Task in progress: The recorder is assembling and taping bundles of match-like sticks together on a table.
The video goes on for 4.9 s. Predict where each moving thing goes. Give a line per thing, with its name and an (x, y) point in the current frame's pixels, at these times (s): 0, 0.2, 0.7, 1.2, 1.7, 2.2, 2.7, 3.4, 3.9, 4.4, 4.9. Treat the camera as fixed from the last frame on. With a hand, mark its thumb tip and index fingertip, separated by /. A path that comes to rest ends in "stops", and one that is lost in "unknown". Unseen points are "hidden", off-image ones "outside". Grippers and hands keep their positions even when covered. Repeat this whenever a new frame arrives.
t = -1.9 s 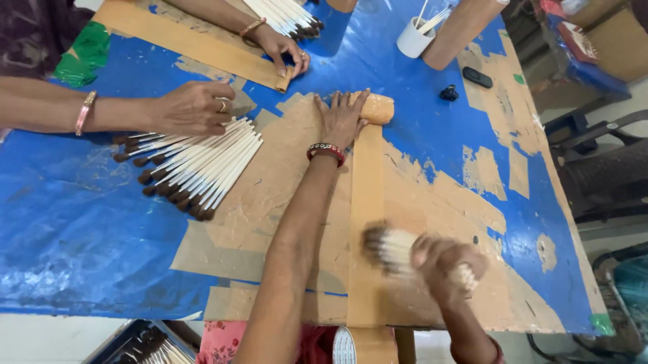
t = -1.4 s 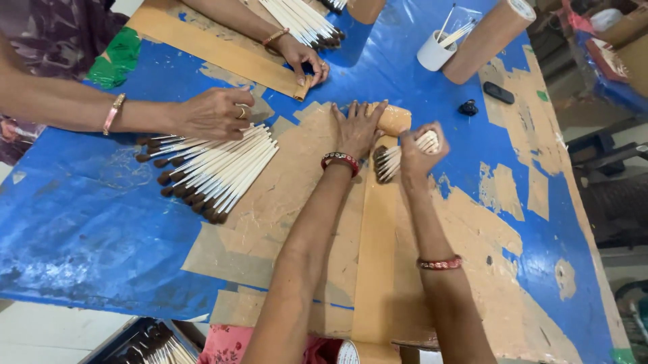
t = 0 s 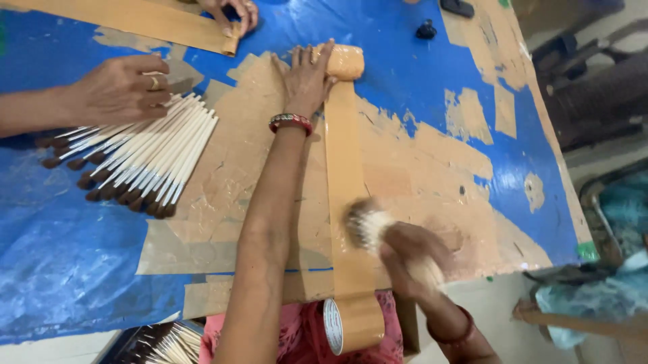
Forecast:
bundle of wooden-handled brushes: (393, 241) (382, 204) (360, 88) (397, 246) (386, 284) (358, 145) (349, 83) (459, 324) (395, 260) (469, 173) (463, 176)
right hand: (386, 240)/(407, 255) (366, 182)/(379, 185) (350, 70)/(362, 74) (380, 238)/(390, 240) (362, 278)/(384, 284) (341, 136)/(358, 137) (338, 65)/(354, 57) (413, 341)/(434, 339) (397, 270)/(396, 267) (427, 174)/(445, 142) (394, 147)/(396, 97)

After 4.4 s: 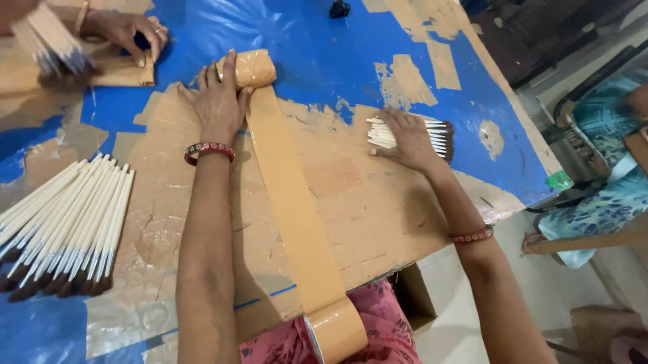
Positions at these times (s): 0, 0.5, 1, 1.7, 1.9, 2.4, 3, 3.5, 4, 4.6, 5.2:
bundle of wooden-handled brushes: (63, 226) (63, 226) (51, 220) (153, 228) (301, 156) (381, 184) (302, 96) (280, 90) (244, 89) (256, 96) (377, 332)
wound-up wad of brown tape: (249, 69) (257, 61) (259, 55) (258, 70) (261, 73) (255, 70) (243, 70) (243, 69) (232, 66) (239, 66) (244, 71)
left hand: (251, 88)/(230, 49) (257, 78)/(237, 42) (258, 71)/(236, 33) (258, 91)/(239, 55) (259, 94)/(240, 57) (254, 89)/(233, 50) (244, 89)/(222, 50) (242, 87)/(222, 47) (239, 86)/(218, 46) (241, 88)/(216, 47) (245, 88)/(223, 50)
right hand: (371, 151)/(378, 114) (326, 137)/(312, 85) (130, 196)/(0, 197) (178, 213)/(145, 202) (299, 187)/(289, 148) (349, 212)/(358, 208) (340, 92)/(330, 79) (310, 68)/(301, 68) (224, 62)/(237, 62) (242, 73)/(250, 58) (381, 328)/(404, 318)

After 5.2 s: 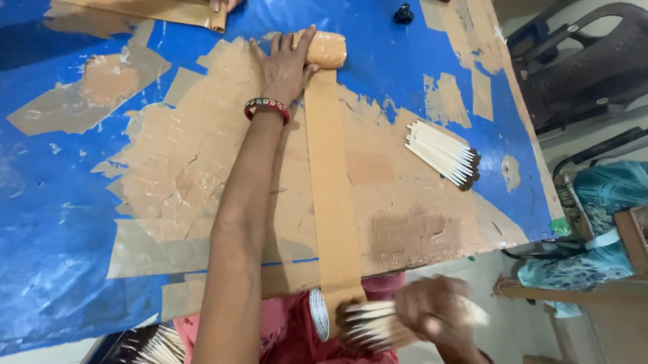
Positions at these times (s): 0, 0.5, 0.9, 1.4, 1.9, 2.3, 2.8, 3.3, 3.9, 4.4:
bundle of wooden-handled brushes: (407, 321) (365, 224) (343, 124) (344, 59) (412, 247) (398, 288) (358, 219) (349, 56) (350, 191) (428, 314)
wound-up wad of brown tape: (323, 50) (323, 43) (325, 38) (317, 42) (323, 44) (326, 44) (326, 42) (320, 35) (324, 42) (327, 42)
left hand: (317, 66)/(313, 23) (317, 61)/(312, 19) (318, 59)/(312, 15) (313, 59)/(308, 16) (316, 61)/(311, 20) (319, 61)/(315, 19) (319, 61)/(321, 14) (318, 57)/(323, 18) (316, 60)/(320, 19) (324, 61)/(327, 22)
right hand: (415, 317)/(435, 315) (366, 223)/(384, 238) (328, 106)/(344, 104) (326, 42)/(340, 39) (386, 274)/(403, 268) (383, 299)/(395, 298) (338, 207)/(357, 207) (322, 46)/(344, 33) (341, 179)/(350, 185) (427, 321)/(416, 320)

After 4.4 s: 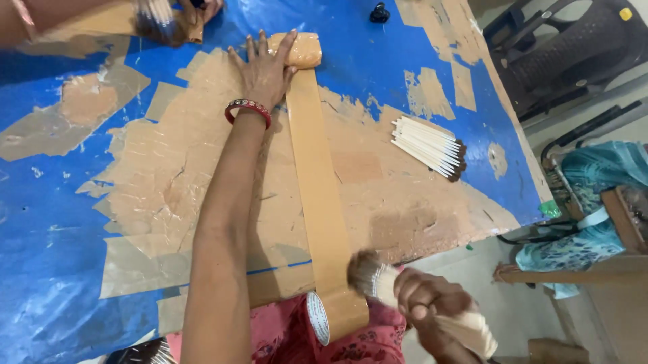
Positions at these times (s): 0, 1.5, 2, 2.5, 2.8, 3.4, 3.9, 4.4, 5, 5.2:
bundle of wooden-handled brushes: (417, 301) (321, 91) (408, 302) (331, 163) (313, 66) (331, 142) (363, 276) (337, 173) (299, 57) (306, 88)
wound-up wad of brown tape: (298, 51) (295, 45) (294, 50) (297, 48) (294, 46) (290, 50) (293, 53) (289, 49) (277, 50) (295, 46)
left hand: (296, 69)/(294, 31) (291, 64)/(290, 25) (292, 70)/(290, 32) (293, 66)/(292, 27) (292, 67)/(291, 28) (286, 69)/(285, 31) (289, 68)/(287, 29) (287, 68)/(285, 29) (281, 70)/(280, 48) (291, 67)/(287, 29)
right hand: (417, 308)/(407, 308) (315, 82)/(321, 80) (414, 322)/(433, 319) (321, 152)/(336, 155) (307, 43)/(319, 53) (315, 130)/(332, 130) (374, 286)/(394, 286) (353, 147)/(346, 145) (277, 46)/(286, 36) (283, 72)/(296, 75)

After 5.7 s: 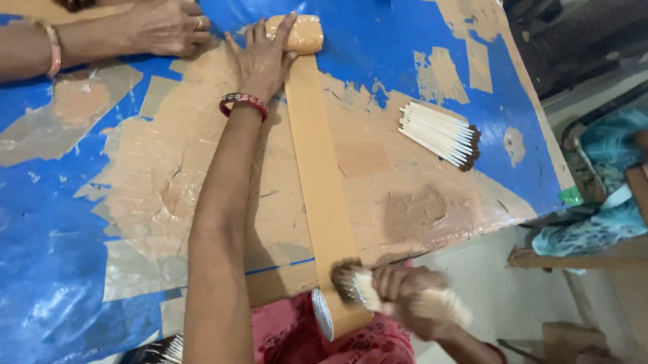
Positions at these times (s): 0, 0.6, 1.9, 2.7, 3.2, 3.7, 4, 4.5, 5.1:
bundle of wooden-handled brushes: (397, 295) (348, 167) (398, 64) (398, 77) stops
wound-up wad of brown tape: (298, 33) (300, 27) (305, 28) (294, 68) (306, 119) (326, 189) (338, 214) (344, 259) (328, 240)
roll of brown packing tape: (341, 311) (341, 311) (341, 311) (341, 311) (341, 311) (341, 311) (341, 311) (330, 313) (351, 323)
left hand: (294, 54)/(291, 13) (296, 47)/(292, 2) (297, 51)/(310, 14) (308, 65)/(292, 39) (320, 111)/(304, 93) (342, 177)/(327, 168) (352, 227)/(341, 197) (377, 254)/(364, 240) (325, 259)/(337, 219)
right hand: (383, 304)/(409, 308) (325, 156)/(344, 155) (351, 78)/(368, 40) (336, 112)/(342, 57) (371, 264)/(396, 220) (362, 305)/(366, 297) (357, 307)/(359, 304) (335, 294)/(332, 293) (341, 355)/(329, 325)

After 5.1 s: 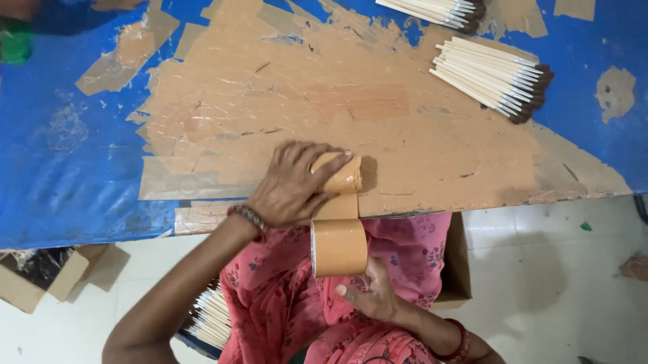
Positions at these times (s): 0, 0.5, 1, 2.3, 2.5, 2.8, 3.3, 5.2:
wound-up wad of brown tape: (337, 173) (331, 67) outside (342, 266) (342, 241) hidden hidden hidden
roll of brown packing tape: (339, 248) (341, 230) (345, 250) (341, 244) hidden hidden hidden hidden
right hand: (340, 286)/(336, 259) (355, 270)/(345, 256) (355, 276)/(348, 270) (344, 290)/(345, 256) (339, 259)/(356, 224) (336, 205)/(338, 189) (343, 207)/(340, 196) unknown

